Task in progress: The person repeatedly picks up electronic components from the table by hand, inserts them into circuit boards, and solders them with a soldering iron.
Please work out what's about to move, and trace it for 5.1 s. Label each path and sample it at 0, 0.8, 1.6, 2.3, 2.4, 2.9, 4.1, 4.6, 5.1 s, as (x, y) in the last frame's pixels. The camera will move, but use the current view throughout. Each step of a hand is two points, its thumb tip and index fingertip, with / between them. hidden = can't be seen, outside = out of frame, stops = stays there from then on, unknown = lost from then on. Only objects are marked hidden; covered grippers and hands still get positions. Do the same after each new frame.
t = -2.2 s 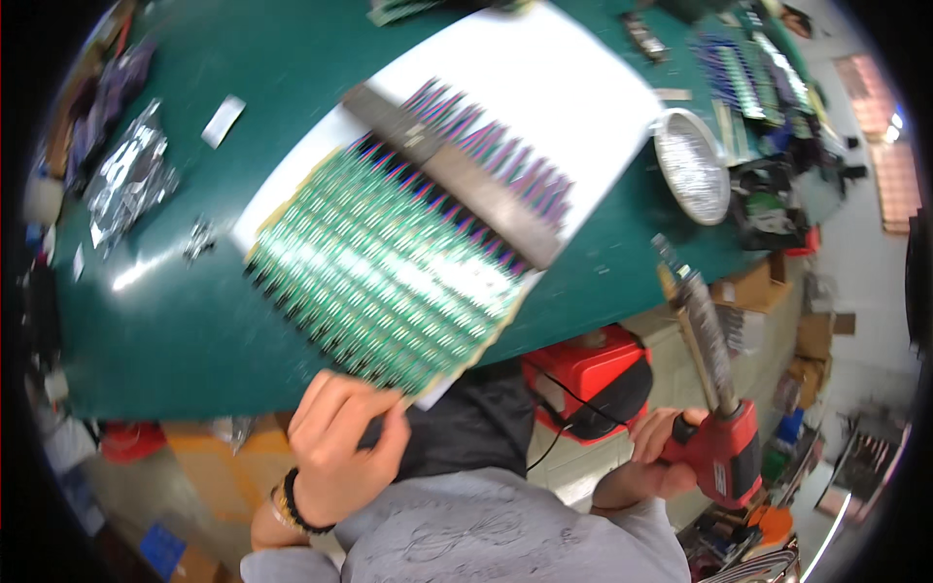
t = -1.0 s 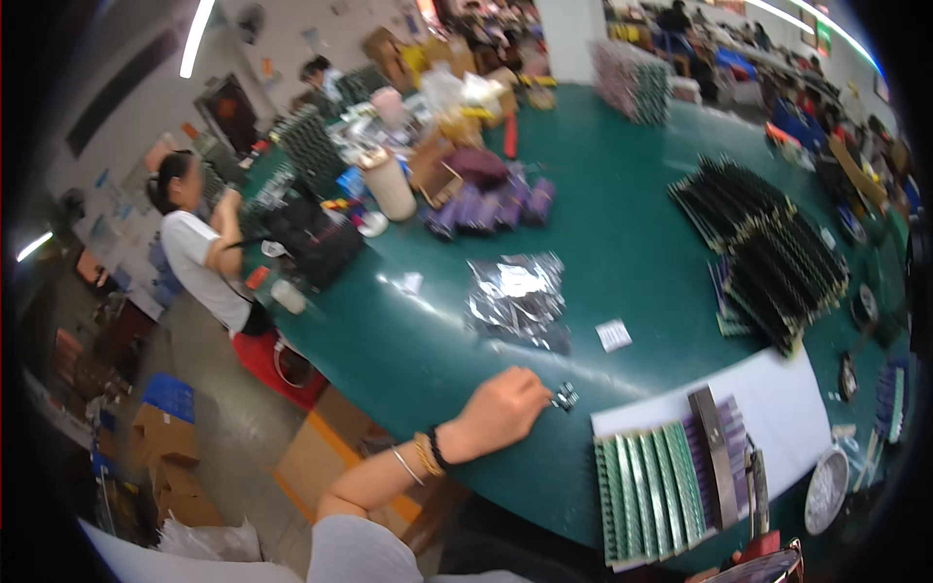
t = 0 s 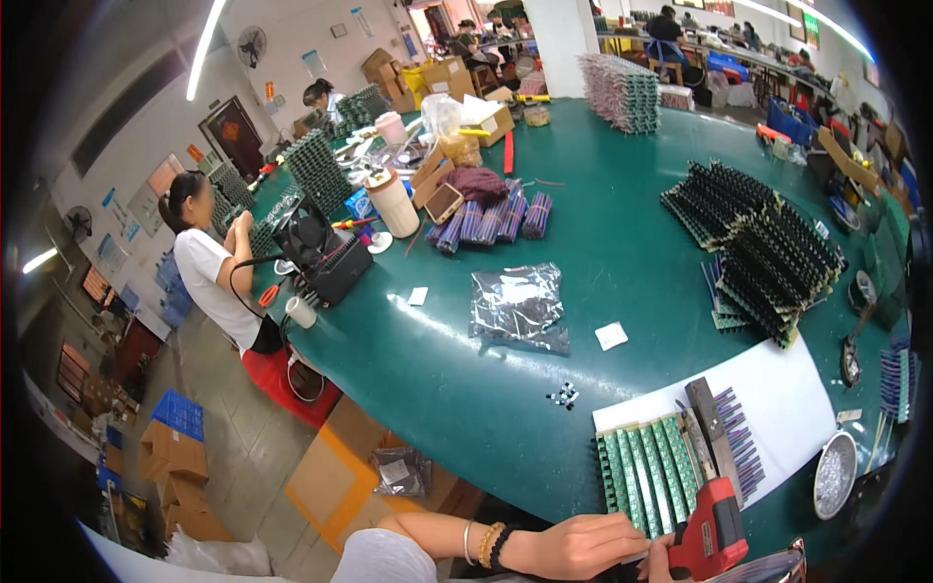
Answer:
red soldering gun: (714, 493) (712, 537) (691, 518) (705, 518) (714, 530) outside (682, 579) (683, 575) (688, 571)
left hand: (630, 554)/(640, 547) (593, 502)/(609, 489) (598, 579)/(621, 564) (613, 560)/(625, 550) (605, 527)/(618, 520) (596, 444)/(602, 437) stops
right hand: (642, 537)/(674, 510) outside/(672, 549) outside/(622, 573) (630, 577)/(641, 557) (643, 582)/(644, 561) outside outside outside outside

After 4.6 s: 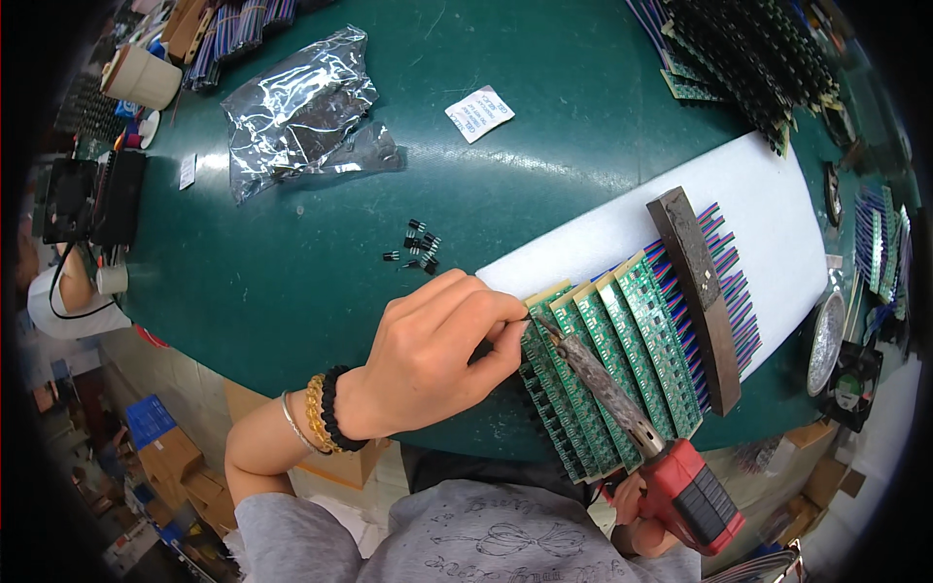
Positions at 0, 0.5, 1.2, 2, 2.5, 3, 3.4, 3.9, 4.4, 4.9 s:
red soldering gun: (665, 461) (671, 459) (683, 458) (701, 450) (692, 420) (689, 422) (674, 428) (685, 468) (662, 461) (667, 465)
small black transistor: (526, 316) (526, 315) (526, 314) (503, 325) (503, 325) (503, 325) (503, 325) hidden hidden hidden
small black transistor: (391, 255) (391, 255) (391, 255) (397, 261) hidden hidden hidden (533, 331) stops
right hand: (651, 539)/(633, 501) (653, 548)/(638, 494) (669, 539)/(655, 469) (670, 529)/(665, 451) (612, 483)/(661, 430) (597, 487)/(627, 466) (605, 493)/(642, 435) (661, 543)/(661, 454) (656, 544)/(626, 496) (653, 541)/(633, 481)

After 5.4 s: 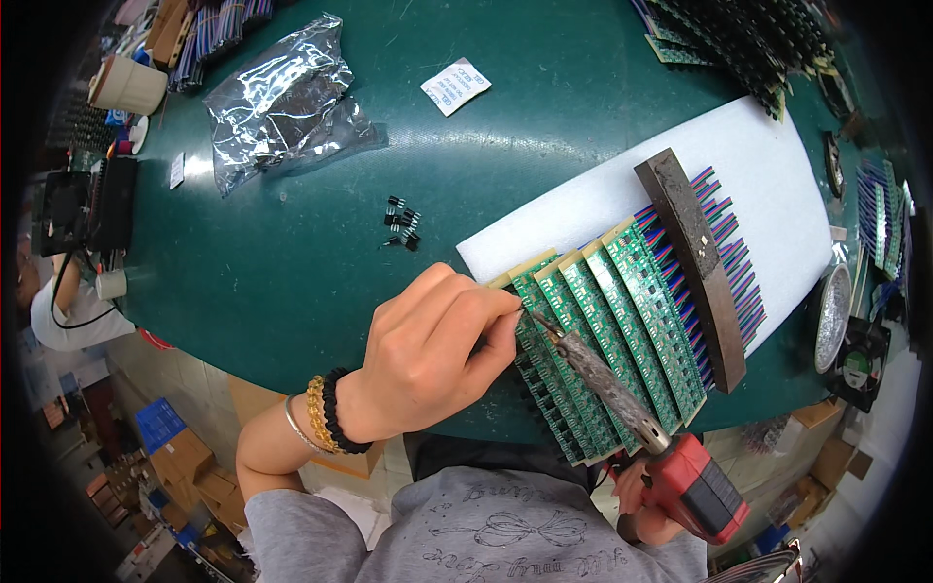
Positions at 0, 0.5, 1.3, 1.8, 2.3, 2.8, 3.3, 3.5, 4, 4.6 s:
red soldering gun: (669, 453) (688, 444) (696, 423) (700, 395) (706, 395) (719, 435) (673, 455) (674, 454) (663, 453) (664, 456)
small black transistor: (523, 306) (521, 303) (498, 299) (498, 299) (498, 299) (498, 299) (498, 299) (498, 299) hidden hidden
small black transistor: hidden hidden (393, 237) (434, 266) (482, 300) (536, 337) (530, 323) stops
left hand: (500, 311)/(504, 304) (504, 309)/(506, 304) (379, 251)/(385, 234) (577, 494)/(615, 484) (572, 496)/(598, 482) (513, 345)/(521, 345) (506, 329)/(510, 321) stops
right hand: (666, 516)/(647, 465) (667, 524)/(660, 445) (670, 498)/(666, 422) (624, 466)/(664, 406) (607, 470)/(662, 410) (661, 512)/(685, 419) (671, 537)/(645, 460) (669, 537)/(634, 473) (660, 536)/(632, 488) (647, 542)/(630, 491)

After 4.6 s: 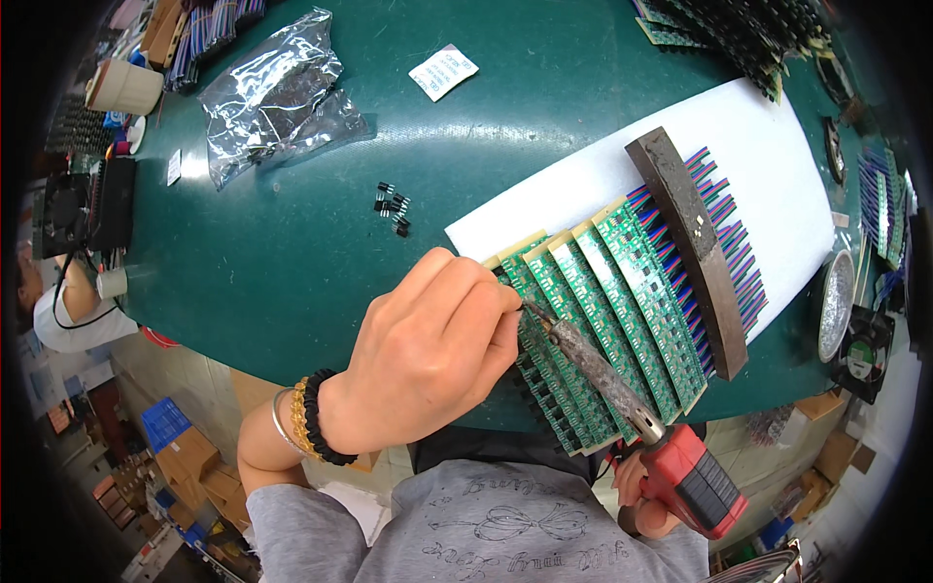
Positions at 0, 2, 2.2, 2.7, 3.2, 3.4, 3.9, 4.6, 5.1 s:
red soldering gun: (665, 446) (690, 412) (697, 396) (715, 374) (719, 392) (713, 411) (675, 449) (675, 452) (672, 440)
small black transistor: (522, 305) (500, 298) stops
small black transistor: hidden (398, 221) (415, 234) (461, 270) (510, 309) (530, 324) stops
left hand: (498, 311)/(502, 303) (382, 259)/(407, 229) (476, 384)/(505, 371) (579, 474)/(611, 463) (540, 387)/(554, 372) (508, 324)/(515, 316) stops
right hand: (647, 534)/(630, 482) (669, 493)/(665, 412) (644, 463)/(670, 401) (625, 455)/(673, 390) (633, 456)/(679, 399) (657, 493)/(679, 416) (668, 525)/(653, 452) (660, 524)/(643, 470) (681, 500)/(643, 454)

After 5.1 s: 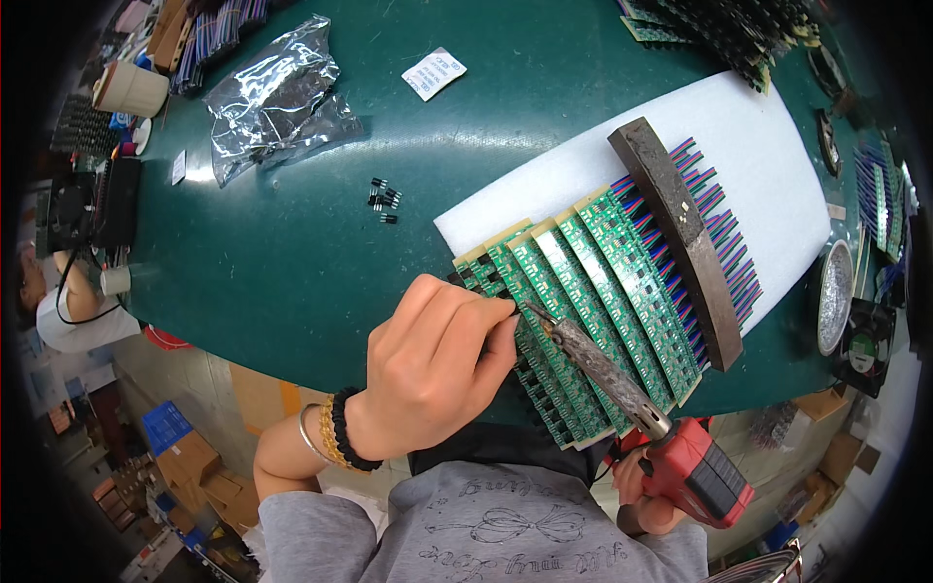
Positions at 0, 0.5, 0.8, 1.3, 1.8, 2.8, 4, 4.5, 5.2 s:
red soldering gun: (671, 439) (661, 444) (669, 454) (690, 441) (708, 423) (682, 360) (719, 390) (693, 451) (663, 454)
small black transistor: (516, 309) (517, 309) (517, 309) (517, 309) (497, 300) stops
small black transistor: (388, 219) (388, 219) (388, 219) (388, 219) hidden hidden (534, 350) (525, 326) (526, 324)
right hand: (680, 499)/(641, 453) (655, 512)/(634, 461) (662, 522)/(643, 458) (674, 521)/(662, 433) (688, 502)/(674, 415) (598, 476)/(640, 386) (634, 478)/(664, 406) (683, 529)/(668, 441) (650, 504)/(638, 493)

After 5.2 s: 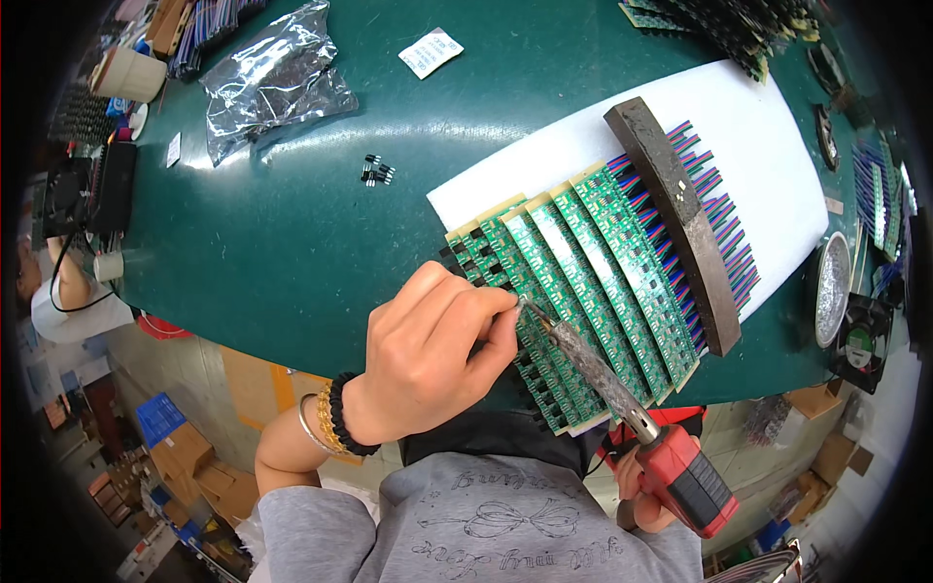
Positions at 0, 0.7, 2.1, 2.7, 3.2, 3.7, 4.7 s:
red soldering gun: (657, 445) (659, 444) (696, 449) (829, 377) (798, 395) (763, 405) (681, 384)
small black transistor: hidden hidden hidden hidden hidden (391, 207) (593, 456)
left hand: (496, 308)/(502, 304) (497, 309)/(503, 306) (483, 304)/(493, 302) (449, 281)/(449, 273) (387, 193)/(384, 185) (399, 229)/(400, 225) (549, 458)/(576, 439)
right hand: (645, 495)/(632, 484) (645, 499)/(636, 489) (661, 499)/(665, 465) (790, 427)/(802, 388) (758, 452)/(771, 394) (705, 478)/(728, 397) (600, 477)/(637, 399)

